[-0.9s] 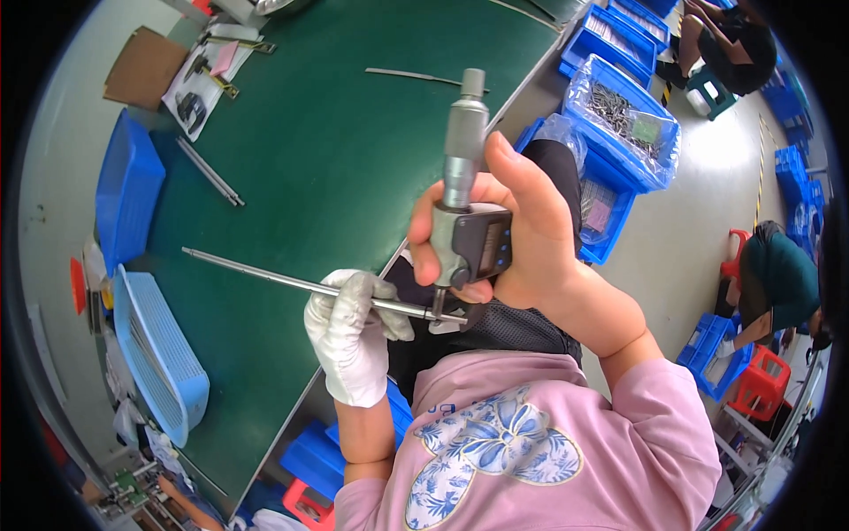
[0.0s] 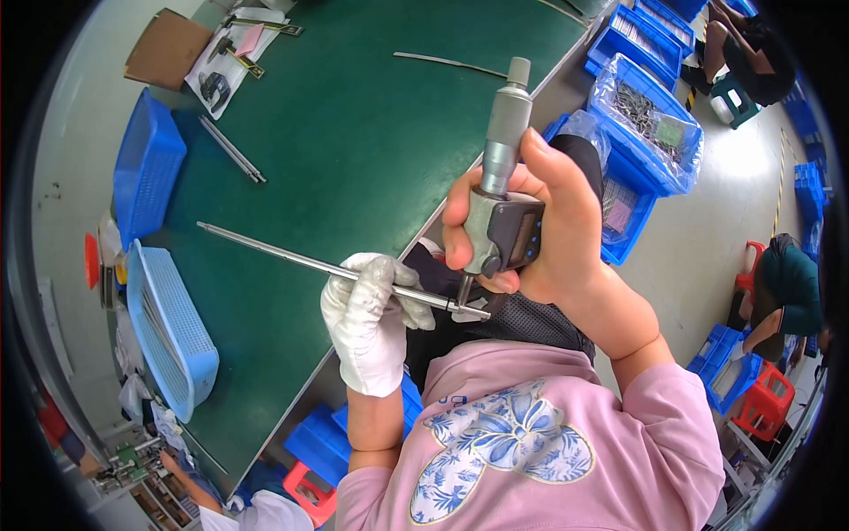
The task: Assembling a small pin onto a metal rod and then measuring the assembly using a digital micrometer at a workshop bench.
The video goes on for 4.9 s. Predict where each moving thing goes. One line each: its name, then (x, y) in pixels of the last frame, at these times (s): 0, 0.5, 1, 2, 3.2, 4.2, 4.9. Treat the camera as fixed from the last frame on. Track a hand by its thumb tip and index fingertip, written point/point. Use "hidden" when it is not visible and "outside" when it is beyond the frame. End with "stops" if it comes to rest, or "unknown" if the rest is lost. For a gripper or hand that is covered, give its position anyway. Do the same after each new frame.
digital micrometer: (499, 215) (490, 214) (507, 221) (490, 210) (326, 67) stops
long steel rod: (342, 272) (342, 275) (340, 282) (335, 274) (376, 224) (404, 209) (410, 192)
dark flat hand file: outside outside outside outside outside outside (527, 119)
left hand: (370, 258)/(397, 275) (362, 263)/(392, 276) (360, 276)/(390, 287) (352, 264)/(384, 273) (399, 205)/(428, 200) (477, 185)/(478, 173) (480, 167)/(475, 158)
right hand: (529, 123)/(448, 208) (514, 127)/(439, 223) (534, 135)/(451, 224) (503, 128)/(440, 207) (502, 193)/(508, 218) outside/(554, 8) (560, 174)/(561, 162)

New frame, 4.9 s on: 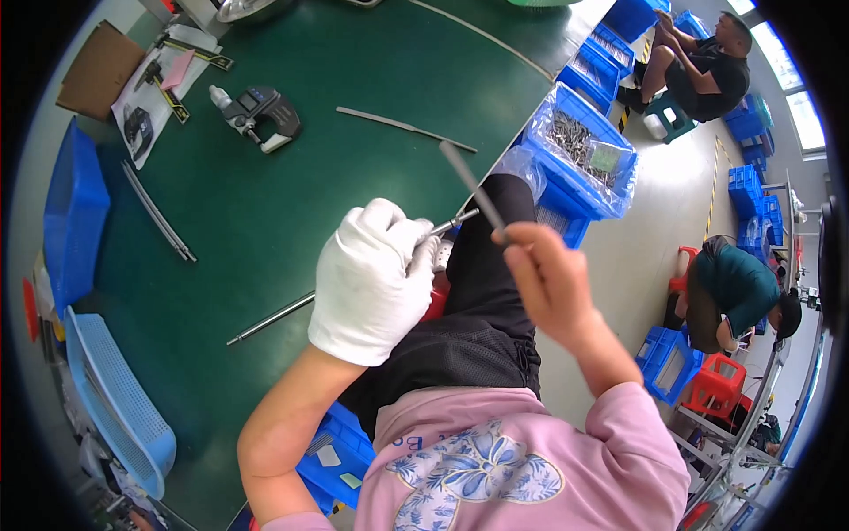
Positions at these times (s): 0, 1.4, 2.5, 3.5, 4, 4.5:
long steel rod: (352, 275) (363, 274) (362, 276) (363, 275) (362, 272) (376, 272)
dark flat hand file: (486, 206) (478, 239) (466, 235) (463, 221) (474, 210) (524, 151)
left hand: (425, 244)/(421, 236) (433, 242)/(436, 226) (431, 243)/(434, 228) (424, 245)/(426, 230) (418, 244)/(419, 230) (406, 266)/(412, 247)
right hand: (509, 247)/(510, 234) (490, 267)/(469, 253) (481, 276)/(469, 240) (469, 284)/(461, 229) (461, 292)/(441, 237) (461, 316)/(440, 260)

